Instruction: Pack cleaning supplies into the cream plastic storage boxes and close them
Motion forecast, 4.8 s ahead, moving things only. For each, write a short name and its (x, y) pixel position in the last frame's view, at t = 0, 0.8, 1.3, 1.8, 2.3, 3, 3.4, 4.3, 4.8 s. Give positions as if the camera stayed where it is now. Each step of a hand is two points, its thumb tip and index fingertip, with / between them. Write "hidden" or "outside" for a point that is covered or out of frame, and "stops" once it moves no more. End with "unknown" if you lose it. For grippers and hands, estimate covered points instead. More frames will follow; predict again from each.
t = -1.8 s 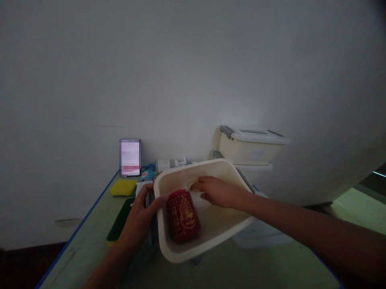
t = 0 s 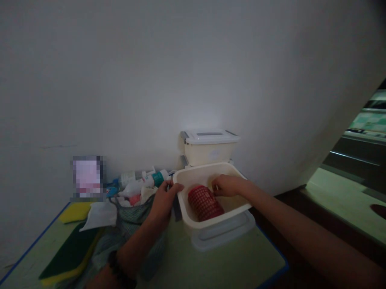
white disposable glove: hidden (148, 194) (148, 194) (148, 194) (137, 198) (110, 177) (112, 180) (109, 191) (108, 216)
left hand: (184, 186)/(179, 186) (179, 182)/(179, 188) (154, 197)/(154, 197) (117, 198)/(121, 195) (119, 205)/(126, 198) (106, 174)/(108, 186) (104, 175)/(117, 174) (70, 178)/(79, 182) (115, 195)/(119, 186)
right hand: (214, 195)/(212, 189) (206, 195)/(205, 190) (203, 187)/(204, 181) (151, 184)/(155, 191) (148, 192)/(146, 192) (112, 166)/(123, 154) (121, 169)/(120, 169) (130, 177)/(124, 174) (107, 190)/(119, 183)

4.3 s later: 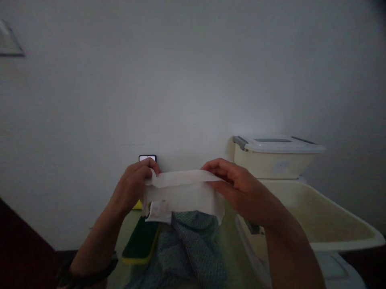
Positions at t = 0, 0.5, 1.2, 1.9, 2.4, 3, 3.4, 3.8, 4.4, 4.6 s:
white disposable glove: (183, 190) (186, 217) (184, 207) (194, 196) (208, 181) (209, 175) stops
left hand: (152, 172)/(157, 177) (193, 198)/(192, 187) (182, 172)/(179, 176) (200, 210)/(200, 193) (187, 196)/(186, 204) (194, 203)/(194, 203) (190, 184)/(187, 190) (188, 181)/(185, 187) (190, 189)/(189, 191) (189, 175)/(193, 176)
right hand: (207, 181)/(200, 177) (187, 190)/(194, 185) (195, 178)/(200, 182) (228, 146)/(223, 146) (250, 150)/(241, 141) (245, 147)/(235, 139) (245, 143)/(234, 134) (246, 147)/(239, 134) (250, 147)/(243, 136) (239, 146)/(231, 136)

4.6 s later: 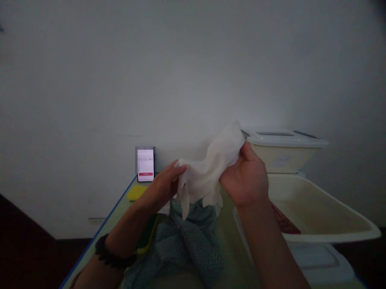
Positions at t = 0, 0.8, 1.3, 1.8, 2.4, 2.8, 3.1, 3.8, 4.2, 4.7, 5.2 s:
white disposable glove: (209, 170) (204, 176) (208, 177) (206, 179) (190, 198) (179, 187) (170, 174) (175, 167) (176, 190) (178, 195) (177, 199)
left hand: (188, 167)/(192, 169) (194, 183)/(190, 176) (188, 177)/(190, 186) (191, 188)/(194, 183) (184, 174)/(176, 171) (158, 146)/(158, 147) (143, 145)/(148, 140) (160, 148)/(151, 138) (179, 160)/(175, 157) (179, 167)/(176, 169) (179, 171)/(177, 171)
right hand: (242, 138)/(234, 127) (229, 140)/(223, 135) (242, 137)/(243, 141) unknown

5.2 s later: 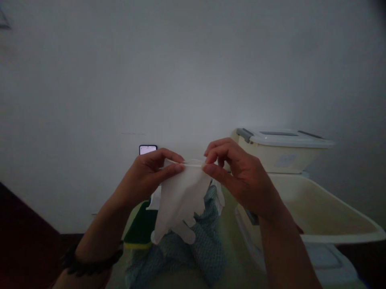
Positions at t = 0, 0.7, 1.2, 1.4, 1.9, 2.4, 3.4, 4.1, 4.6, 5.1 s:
white disposable glove: (182, 197) (188, 202) (187, 219) (189, 218) (190, 214) (181, 218) (182, 210) (189, 212) (185, 213) (183, 195)
left hand: (183, 169)/(181, 168) (182, 172)/(174, 181) (182, 178)/(168, 196) (186, 176)/(171, 191) (183, 190)/(169, 210) (185, 194)/(172, 211) (180, 204)/(182, 210) (181, 189)/(172, 201) (178, 173)/(166, 186) (181, 167)/(169, 160)
right hand: (204, 169)/(206, 166) (213, 171)/(216, 190) (201, 175)/(214, 195) (203, 170)/(212, 186) (204, 162)/(208, 185) (197, 179)/(205, 194) (192, 189)/(193, 186) (201, 179)/(202, 187) (202, 179)/(207, 187) (204, 161)/(208, 165)

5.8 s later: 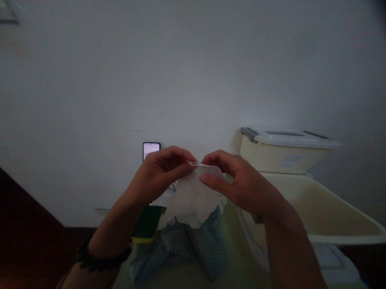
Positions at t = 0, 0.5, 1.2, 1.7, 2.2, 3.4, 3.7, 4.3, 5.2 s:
white disposable glove: (194, 194) (204, 189) (220, 194) (218, 183) (209, 192) (196, 196) (195, 197) (200, 189) (186, 222)
left hand: (195, 168)/(193, 163) (201, 173)/(198, 168) (192, 202)/(192, 207) (179, 197)/(181, 201) (184, 192)/(192, 181) (189, 173)/(188, 172) (188, 174)/(184, 171) (180, 172)/(176, 168) (163, 196)/(149, 201)
right hand: (201, 175)/(203, 170) (216, 151)/(213, 153) (249, 134)/(253, 143) (251, 133)/(254, 142) (218, 153)/(217, 157) (203, 179)/(207, 175) (207, 178)/(206, 174) (218, 162)/(218, 159) (228, 201)/(232, 212)

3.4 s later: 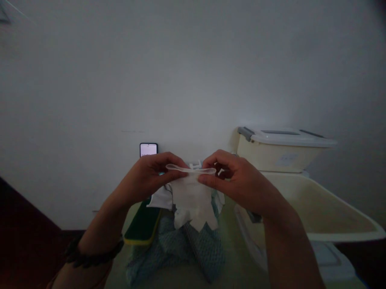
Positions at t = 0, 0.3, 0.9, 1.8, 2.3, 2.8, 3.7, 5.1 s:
white disposable glove: (193, 197) (192, 198) (197, 190) (181, 223) (190, 210) (192, 211) (186, 200) (185, 197)
left hand: (186, 174)/(185, 172) (185, 175)/(181, 171) (176, 172)/(172, 168) (157, 197)/(143, 202) (177, 177)/(174, 179) (181, 176)/(173, 177) (179, 166)/(177, 161) (178, 160)/(177, 154)
right hand: (200, 179)/(203, 175) (204, 178)/(203, 174) (214, 162)/(214, 159) (223, 201)/(228, 212) (205, 183)/(209, 178) (207, 172)/(217, 177) (213, 167)/(211, 162) (213, 162)/(204, 158)

